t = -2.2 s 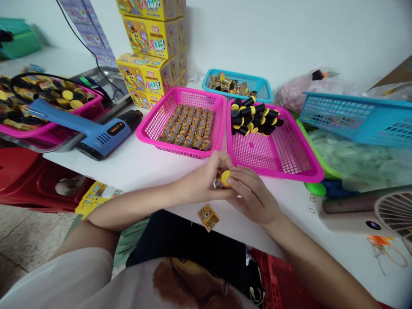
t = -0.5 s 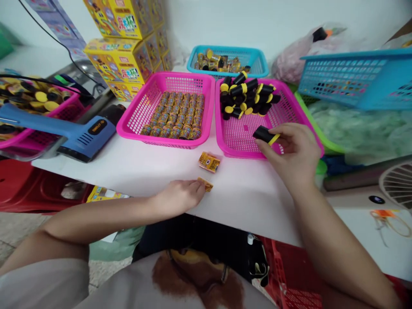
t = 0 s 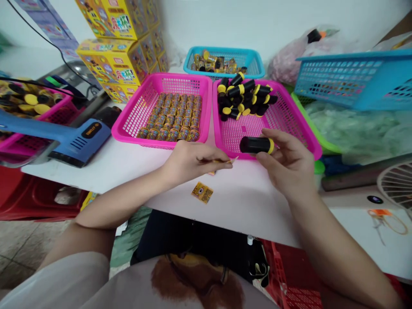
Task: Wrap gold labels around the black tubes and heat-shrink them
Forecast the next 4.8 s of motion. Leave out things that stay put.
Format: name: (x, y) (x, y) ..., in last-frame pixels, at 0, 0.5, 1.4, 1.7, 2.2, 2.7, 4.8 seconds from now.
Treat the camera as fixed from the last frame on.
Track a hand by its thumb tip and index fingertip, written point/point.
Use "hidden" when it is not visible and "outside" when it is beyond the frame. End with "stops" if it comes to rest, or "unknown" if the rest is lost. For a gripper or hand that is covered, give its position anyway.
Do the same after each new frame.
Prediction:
black tube with yellow cap: (256, 145) (249, 159) (235, 162) (230, 162) (227, 165) (216, 171) (215, 181)
gold label sleeve: (224, 160) (218, 167) (218, 162) (214, 163) (212, 165) (212, 172) (211, 183)
left hand: (229, 168)/(227, 164) (220, 166)/(217, 173) (225, 175)/(223, 165) (225, 174)/(222, 157) (225, 175)/(222, 145) (226, 184)/(227, 151) (234, 199)/(231, 159)
right hand: (254, 153)/(259, 134) (251, 168)/(250, 150) (234, 170)/(235, 156) (230, 172)/(230, 156) (225, 175)/(228, 157) (216, 184)/(222, 171) (218, 197)/(207, 191)

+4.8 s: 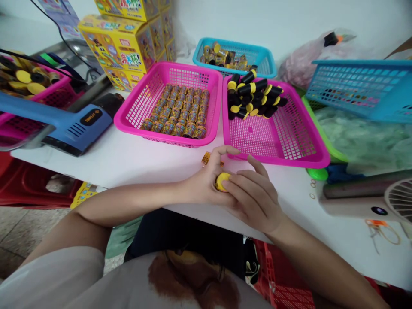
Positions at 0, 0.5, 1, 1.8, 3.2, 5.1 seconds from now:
black tube with yellow cap: (223, 181) (217, 159) (200, 103) hidden hidden hidden
black tube with yellow cap: hidden hidden hidden hidden (264, 161) (234, 169)
gold label sleeve: (218, 183) (212, 161) (200, 103) hidden hidden hidden
gold label sleeve: (206, 192) (206, 192) (206, 192) (206, 189) (237, 158) (229, 174)
left hand: (241, 201)/(240, 159) (231, 171)/(227, 160) (205, 115)/(205, 113) (208, 215)/(212, 196) (244, 156)/(231, 171) (246, 198)/(242, 146)
right hand: (224, 198)/(217, 191) (221, 177)/(219, 162) (243, 107)/(244, 84) unknown

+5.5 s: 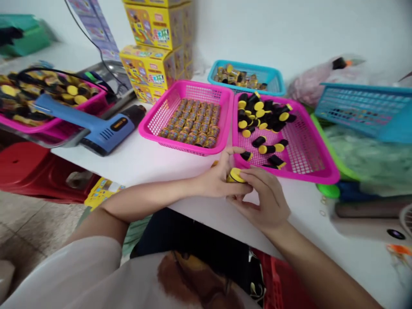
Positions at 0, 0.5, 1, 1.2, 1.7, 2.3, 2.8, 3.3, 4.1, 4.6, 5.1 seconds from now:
black tube with yellow cap: (236, 177) (235, 182) (233, 176) (212, 140) (207, 125) hidden hidden hidden hidden hidden hidden
black tube with yellow cap: (246, 155) (246, 155) (246, 155) (246, 155) (249, 149) (273, 153) (271, 151) (276, 160) (258, 171) (239, 175) (238, 178)
gold label sleeve: (232, 179) (230, 178) (227, 177) (206, 139) (207, 125) hidden hidden hidden hidden hidden hidden
gold label sleeve: hidden hidden hidden hidden hidden (220, 170) (216, 191) (238, 163) (242, 173) (233, 175) (236, 179)
left hand: (252, 191)/(250, 157) (245, 193)/(242, 159) (247, 193)/(245, 165) (221, 150)/(219, 141) (211, 133)/(206, 129) (211, 179)/(220, 178) (207, 199)/(215, 199) (247, 174)/(243, 169) (241, 181)/(251, 137) (243, 188)/(250, 136) (237, 188)/(257, 190)
right hand: (230, 189)/(239, 172) (233, 191)/(230, 186) (233, 188)/(234, 184) (257, 159)/(265, 144) (247, 156)/(242, 150) (267, 160)/(271, 143) (267, 160)/(270, 144) (271, 169)/(278, 153) (263, 174)/(264, 162) (243, 186)/(248, 174) (242, 173)/(246, 176)

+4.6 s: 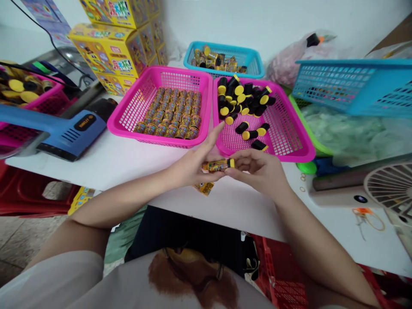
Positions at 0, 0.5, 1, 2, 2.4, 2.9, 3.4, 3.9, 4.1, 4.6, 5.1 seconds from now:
black tube with yellow cap: (222, 164) (223, 167) (227, 163) (211, 178) (207, 182) (176, 98) hidden hidden hidden hidden hidden
black tube with yellow cap: (250, 135) (250, 135) (250, 135) (250, 135) (250, 135) (249, 135) (256, 121) (261, 139) (263, 139) (255, 148) (251, 153)
gold label sleeve: (214, 166) (219, 169) (223, 165) (208, 179) (204, 183) (177, 98) hidden hidden hidden hidden hidden
gold label sleeve: (204, 187) (204, 187) (204, 187) (204, 187) (204, 187) (204, 187) (204, 187) (189, 212) (203, 198) (229, 161) (225, 159)
left hand: (226, 177)/(228, 123) (221, 177)/(239, 177) (233, 177)/(213, 147) (222, 200)/(223, 165) (221, 204)/(225, 172) (183, 111)/(181, 106) (191, 115)/(194, 107) (185, 229)/(204, 217) (194, 203)/(209, 197) (231, 165)/(234, 148) (222, 161)/(221, 124)
right hand: (224, 175)/(230, 162) (223, 162)/(229, 165) (220, 172)/(231, 154) (216, 191)/(205, 185) (217, 199)/(206, 186) (243, 134)/(244, 124) (251, 125)/(253, 109) (253, 144)/(253, 128) (252, 144)/(257, 128) (267, 148)/(255, 135) (264, 148)/(248, 139)

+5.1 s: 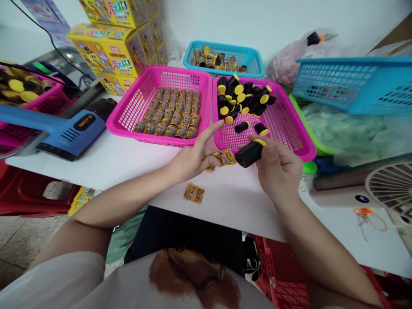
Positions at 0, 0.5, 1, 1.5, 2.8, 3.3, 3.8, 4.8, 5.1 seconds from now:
black tube with yellow cap: (250, 152) (237, 155) (237, 154) (231, 155) (210, 173) (213, 179) (208, 181) (164, 115) hidden
black tube with yellow cap: (258, 147) (258, 147) (258, 147) (258, 147) (258, 147) (258, 147) (258, 147) (265, 130) (266, 128)
gold label sleeve: (224, 158) (223, 159) (222, 161) (216, 158) (207, 174) (210, 181) (205, 180) (165, 113) hidden
left hand: (221, 160)/(220, 123) (223, 166)/(225, 127) (227, 169)/(228, 124) (228, 170)/(214, 114) (226, 196)/(237, 151) (229, 201)/(231, 147) (221, 206)/(232, 161) (167, 109)/(166, 110) unknown
right hand: (264, 147)/(247, 138) (241, 158)/(239, 142) (247, 143)/(238, 149) (232, 162)/(234, 147) (209, 190)/(212, 174) (216, 190)/(207, 190) (218, 195)/(207, 190) (259, 136)/(262, 130) (261, 133)/(264, 126)

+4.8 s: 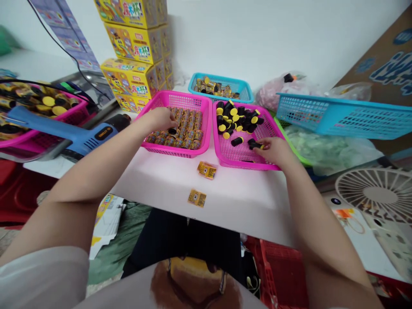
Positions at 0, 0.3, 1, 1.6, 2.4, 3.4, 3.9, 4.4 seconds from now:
black tube with yellow cap: (257, 145) (258, 144) (263, 143) (272, 136) (239, 162) (226, 165) (223, 168) (217, 173)
gold label sleeve: (197, 198) (197, 198) (197, 198) (198, 204) (218, 167) (214, 166) (216, 168) (215, 176)
right hand: (253, 149)/(255, 145) (254, 147)/(256, 141) (257, 144)/(264, 138) (264, 141)/(273, 132) (240, 168)/(243, 154) (228, 173)/(227, 159) (224, 176)/(227, 167) (215, 185)/(216, 165)

